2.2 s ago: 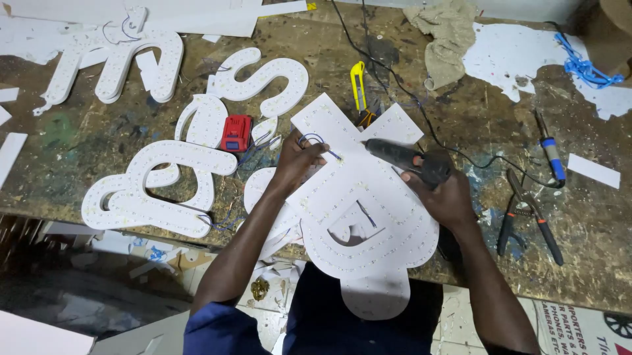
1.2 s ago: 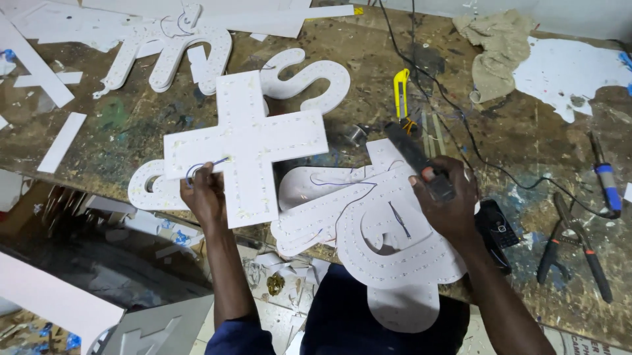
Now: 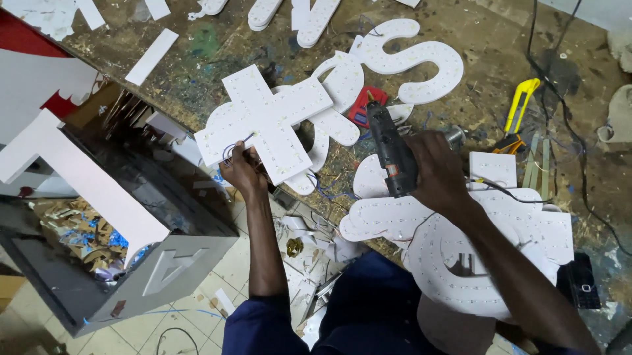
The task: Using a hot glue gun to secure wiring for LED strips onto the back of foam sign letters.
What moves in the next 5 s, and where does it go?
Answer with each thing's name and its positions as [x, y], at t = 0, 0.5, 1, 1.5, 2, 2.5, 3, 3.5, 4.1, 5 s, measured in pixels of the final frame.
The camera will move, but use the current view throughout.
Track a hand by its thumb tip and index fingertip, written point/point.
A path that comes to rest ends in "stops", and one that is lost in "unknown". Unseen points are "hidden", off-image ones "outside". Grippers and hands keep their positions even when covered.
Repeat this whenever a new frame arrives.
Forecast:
black hot glue gun: [391, 148] [409, 131] [447, 105] [466, 102] [470, 109] [471, 117] [501, 166] [526, 202] [509, 193] [579, 244]
white cross-shaped foam letter: [265, 120] [294, 99] [354, 68] [374, 69] stops
left hand: [243, 143]/[236, 151] [268, 118]/[258, 124] [331, 72]/[315, 74] [352, 74]/[338, 76] [348, 72]/[338, 74] [334, 75]/[334, 79] [346, 96]/[342, 79] [378, 122]/[359, 87] [386, 127]/[371, 94] [434, 212]/[440, 184]
right hand: [395, 168]/[404, 141] [414, 148]/[424, 128] [445, 129]/[457, 111] [457, 125]/[472, 112] [465, 131]/[475, 119] [462, 141]/[479, 124] [493, 187]/[514, 161] [519, 221]/[535, 199] [506, 212]/[520, 191] [561, 268]/[585, 257]

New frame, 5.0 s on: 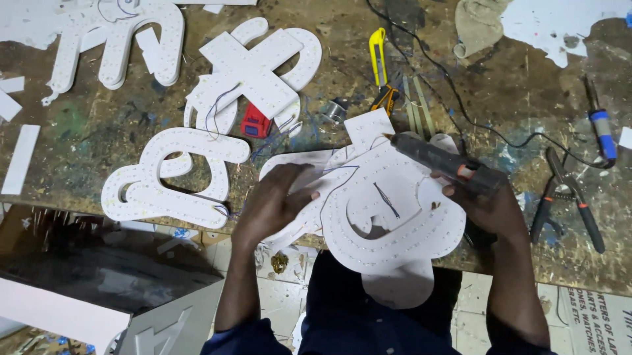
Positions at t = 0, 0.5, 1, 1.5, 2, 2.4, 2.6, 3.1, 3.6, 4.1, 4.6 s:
black hot glue gun: [449, 165] [421, 174] [420, 176] [422, 179] [421, 177] [417, 177] [417, 178] [419, 175] [420, 175] [420, 175] [458, 164]
left hand: [317, 195]/[314, 166] [354, 181]/[349, 165] [351, 180]/[354, 171] [352, 177]/[350, 165] [352, 178]/[350, 169] [354, 176]/[350, 170] [352, 177]/[350, 171] [352, 175]/[350, 172] [353, 174]/[350, 170] stops
right hand: [447, 191]/[456, 175] [419, 195]/[427, 179] [419, 192]/[428, 176] [420, 196]/[431, 176] [419, 192]/[429, 175] [417, 193]/[425, 176] [415, 193]/[424, 176] [418, 189]/[428, 172] [416, 190]/[429, 176] [418, 189]/[430, 174] [455, 184]/[468, 167]

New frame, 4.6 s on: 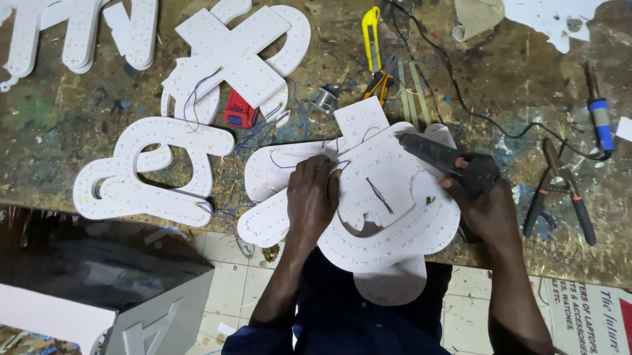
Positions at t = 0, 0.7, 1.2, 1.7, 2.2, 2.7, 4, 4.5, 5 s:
black hot glue gun: [449, 161] [452, 155] [452, 153] [452, 156] [460, 170] [457, 170] [449, 177] [454, 175] [457, 170]
white P-shaped foam letter: [338, 195] [340, 188] [338, 187] stops
right hand: [446, 182]/[459, 164] [446, 174]/[460, 158] [444, 168]/[459, 154] [443, 172]/[461, 157] [451, 186]/[466, 168] [453, 189]/[464, 172] [445, 194]/[452, 176] [453, 190]/[456, 185] [451, 191]/[461, 177]

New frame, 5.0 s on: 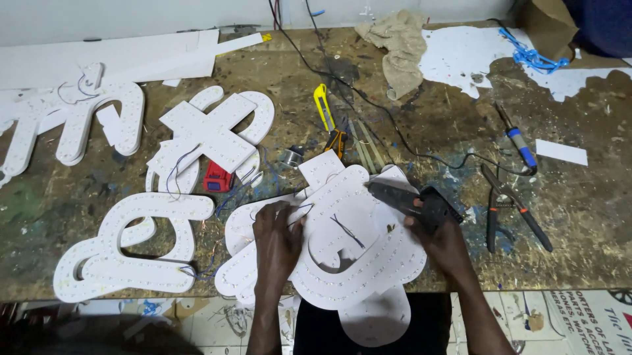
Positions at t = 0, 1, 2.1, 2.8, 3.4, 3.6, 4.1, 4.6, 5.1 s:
black hot glue gun: [407, 202] [360, 224] [355, 223] [349, 220] [357, 223] [376, 215] [413, 206] [436, 182] [478, 181]
white P-shaped foam letter: [308, 229] [313, 225] [314, 227] [312, 226] [311, 228] [311, 228] [314, 227] [284, 180] [299, 199]
left hand: [302, 218]/[295, 210] [276, 269]/[262, 240] [277, 260]/[264, 235] [278, 259]/[265, 236] [257, 250]/[247, 241] [277, 250]/[268, 238] [284, 253]/[274, 219] [257, 230]/[237, 213] [277, 231]/[260, 204]
right hand: [405, 221]/[413, 208] [365, 241]/[369, 223] [359, 240]/[363, 221] [352, 238]/[358, 226] [360, 238]/[364, 223] [377, 237]/[382, 218] [411, 223]/[407, 217] [434, 195]/[423, 189] [475, 190]/[460, 184]

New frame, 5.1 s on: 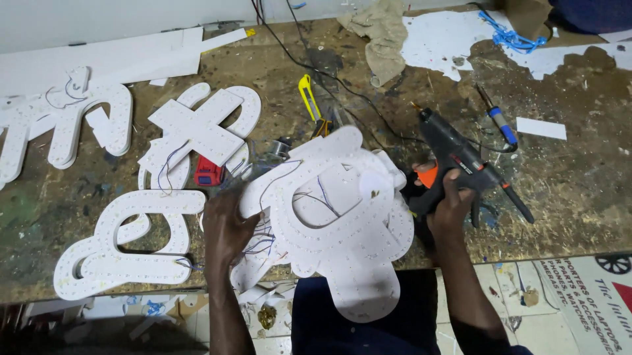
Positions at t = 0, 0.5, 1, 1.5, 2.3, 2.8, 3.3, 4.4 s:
black hot glue gun: [452, 156] [442, 161] [487, 177] [426, 187] [414, 195] [387, 193] [386, 194] [441, 157]
white P-shaped foam letter: [288, 187] [278, 178] stops
white rounded foam letter with straight stem: [331, 212] [331, 212] [331, 212] [339, 209] [328, 192] [329, 190] [329, 188] [341, 182]
small white paper scrap: [373, 185] [372, 193] [417, 134] [435, 133] stops
left hand: [265, 216]/[247, 190] [371, 204]/[363, 182] [401, 146]/[407, 117] [340, 229]/[329, 212] [325, 228]/[306, 196] [329, 226]/[311, 195] [330, 225]/[312, 194] [360, 140]/[365, 133]
right hand: [448, 164]/[436, 160] [439, 171]/[432, 166] [484, 188]/[467, 178] [421, 200]/[420, 208] [414, 209]/[420, 208] [381, 206]/[390, 187] [383, 212]/[390, 192] [426, 169]/[425, 163]

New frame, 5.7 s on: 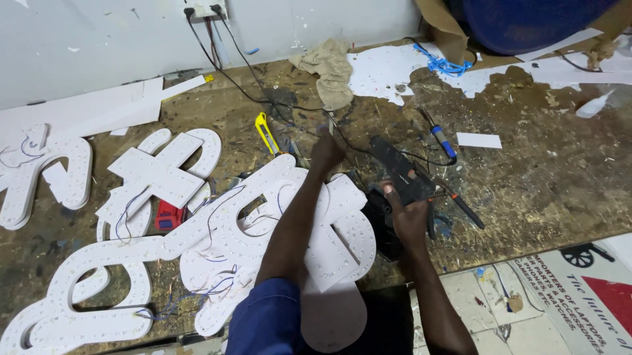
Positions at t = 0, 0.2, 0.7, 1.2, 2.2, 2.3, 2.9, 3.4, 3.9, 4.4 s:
black hot glue gun: [400, 173] [401, 171] [360, 176] [330, 190] [324, 186] [325, 186] [309, 182] [301, 194] [316, 199] [326, 209]
white rounded foam letter with straight stem: [291, 212] [291, 212] [291, 212] [291, 212] [291, 212] [291, 212] [291, 212] [291, 212] [291, 212] [283, 234]
long translucent glue stick: [331, 128] [322, 144] [287, 162] [273, 255] [295, 271] [301, 270] [333, 285] [358, 291] [418, 168] [410, 167]
left hand: [345, 149]/[326, 132] [331, 124]/[319, 118] [293, 162]/[299, 153] [303, 235]/[307, 243] [311, 254]/[314, 250] [314, 257]/[319, 254] [335, 259]/[344, 256] [344, 258]/[354, 252] [279, 242]/[283, 232] [276, 275]/[250, 235]
right hand: [387, 191]/[390, 188] [391, 192]/[394, 187] [351, 191]/[361, 171] [328, 202]/[341, 169] [327, 202]/[336, 164] [328, 203]/[336, 165] [327, 196]/[330, 170] [312, 221]/[312, 189] [328, 210]/[326, 207] [330, 216]/[329, 214]

